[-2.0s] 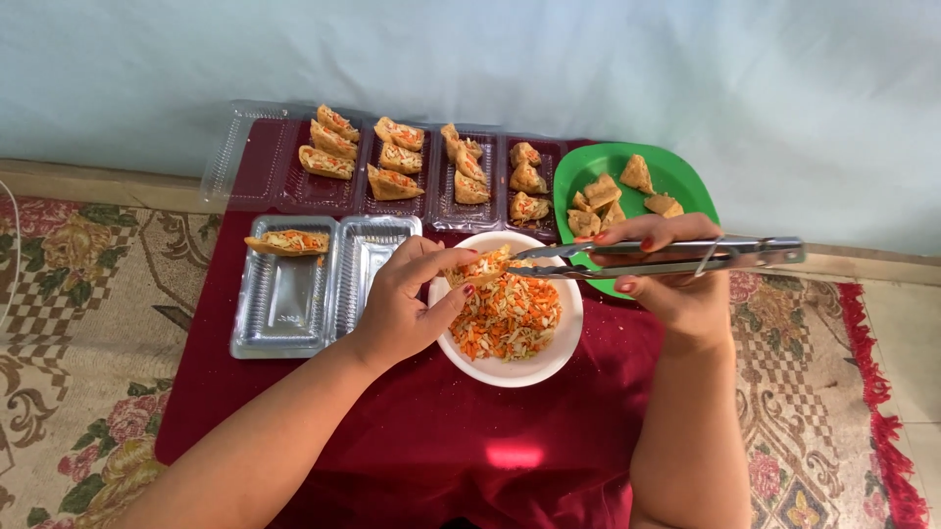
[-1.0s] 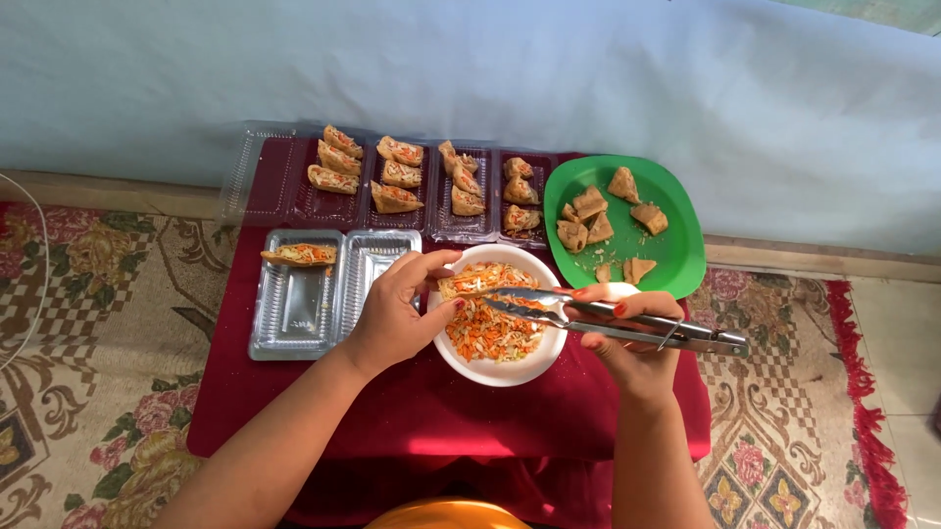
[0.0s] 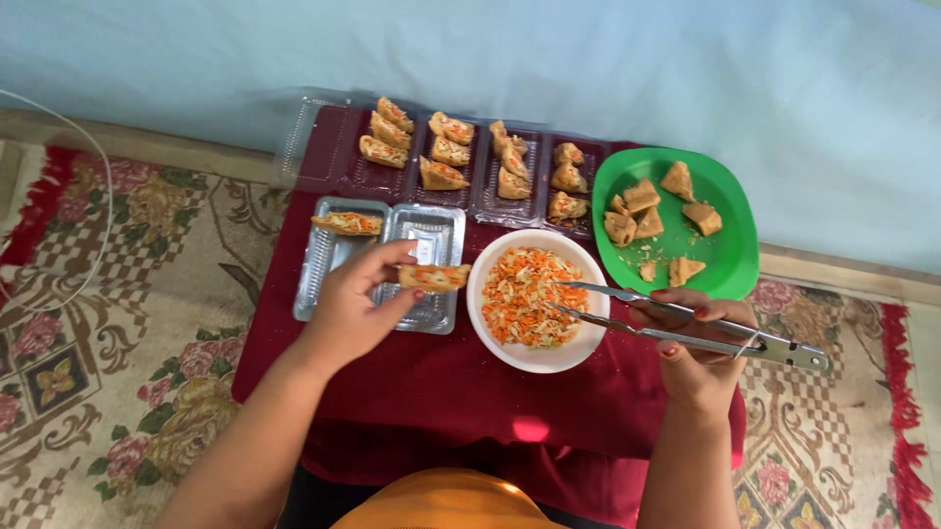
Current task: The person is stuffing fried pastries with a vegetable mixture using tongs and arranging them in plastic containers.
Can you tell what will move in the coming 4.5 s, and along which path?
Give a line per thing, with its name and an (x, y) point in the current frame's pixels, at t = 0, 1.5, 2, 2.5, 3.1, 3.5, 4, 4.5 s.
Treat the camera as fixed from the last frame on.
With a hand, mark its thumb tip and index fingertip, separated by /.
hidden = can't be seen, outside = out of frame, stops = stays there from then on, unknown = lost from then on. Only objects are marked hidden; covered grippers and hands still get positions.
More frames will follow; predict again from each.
metal tongs: (688, 326) (669, 326) (659, 318) (649, 316) (664, 314) (655, 309) stops
vegetable-stuffed fried pastry: (434, 276) (422, 233) (464, 257) (525, 288) (543, 306) (536, 310) (521, 290) (364, 248)
left hand: (419, 290)/(413, 240) (406, 251)/(414, 217) (455, 279)/(453, 241) (529, 312)/(519, 269) (528, 336)/(531, 289) (519, 358)/(539, 269) (531, 330)/(513, 250) (400, 263)/(343, 223)
right hand: (665, 345)/(709, 317) (646, 343)/(687, 318) (645, 331)/(682, 304) (653, 322)/(672, 304) (673, 318)/(684, 297) (666, 314)/(673, 291) (660, 312)/(674, 292) (657, 314)/(671, 295)

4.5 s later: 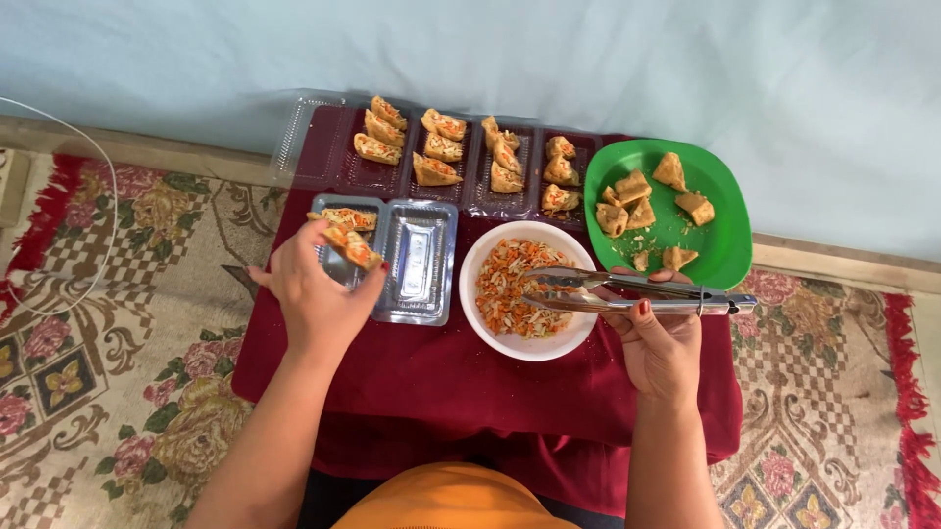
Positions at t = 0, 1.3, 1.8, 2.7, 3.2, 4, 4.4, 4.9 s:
metal tongs: (640, 294) (633, 296) (639, 296) (634, 300) (668, 354) (667, 373) (610, 350) (602, 289)
vegetable-stuffed fried pastry: (350, 244) (327, 241) (333, 240) (347, 249) stops
left hand: (387, 259)/(329, 221) (370, 258)/(307, 225) (370, 256)/(304, 223) (492, 284)/(493, 242) (488, 314)/(493, 262) (493, 336)/(493, 284) (498, 356)/(500, 333) (530, 366)/(493, 314)
right hand: (645, 301)/(659, 282) (635, 301)/(653, 281) (641, 303)/(659, 284) (591, 298)/(625, 281) (606, 371)/(649, 328) (608, 387)/(645, 357) (569, 361)/(589, 339) (566, 310)/(583, 275)

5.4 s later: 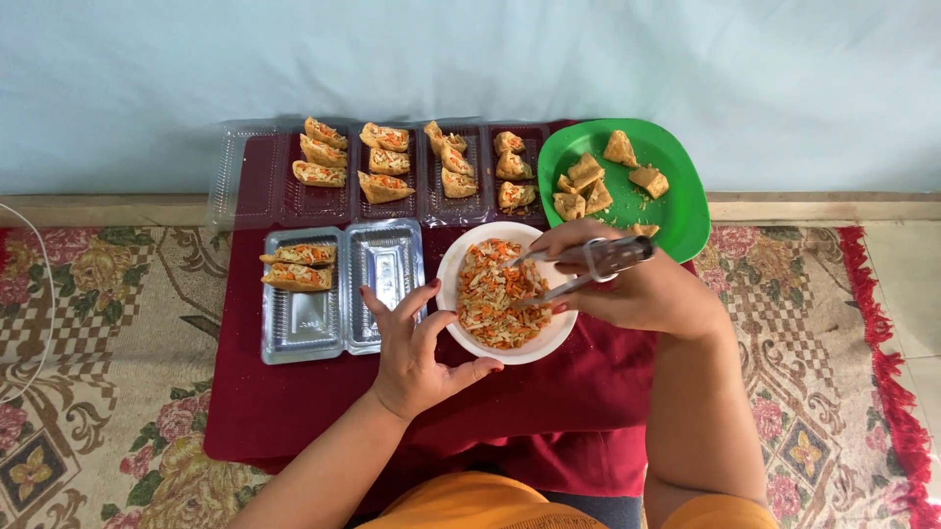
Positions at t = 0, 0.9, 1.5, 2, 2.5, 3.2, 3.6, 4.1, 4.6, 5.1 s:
metal tongs: (576, 269) (569, 322) (602, 301) (580, 339) (580, 339) (580, 339) (580, 339) (580, 339) (580, 339) (558, 332)
unfilled fried pastry: (648, 181) (648, 181) (648, 181) (648, 181) (648, 181) (646, 177) (585, 222) (539, 303) (505, 285) (456, 251)
left hand: (501, 362)/(453, 319) (504, 361)/(463, 336) (498, 361)/(470, 331) (496, 292)/(508, 259) (456, 259)/(511, 241) (445, 265)/(457, 267) (506, 278)/(512, 237) (524, 310)/(538, 266) (494, 300)/(495, 267) (456, 288)/(445, 239)
right hand: (554, 302)/(547, 256) (539, 343)/(551, 310) (560, 319)/(597, 286) (609, 374)/(589, 300) (500, 253)/(500, 185) (643, 193)/(652, 172) (600, 213)/(587, 200) (543, 286)/(528, 261) (577, 269)/(551, 246) (538, 376)/(590, 321)

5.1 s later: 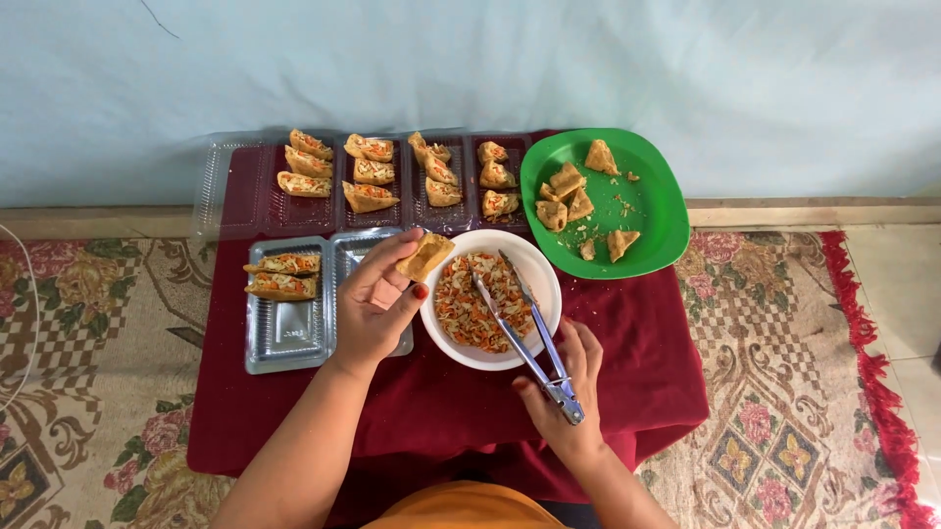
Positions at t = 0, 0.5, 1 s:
metal tongs: (529, 335) (579, 307) (564, 310)
unfilled fried pastry: (425, 257) (409, 270) (415, 270)
right hand: (514, 379)/(563, 323) (577, 326)/(591, 292) (534, 319)/(562, 300)

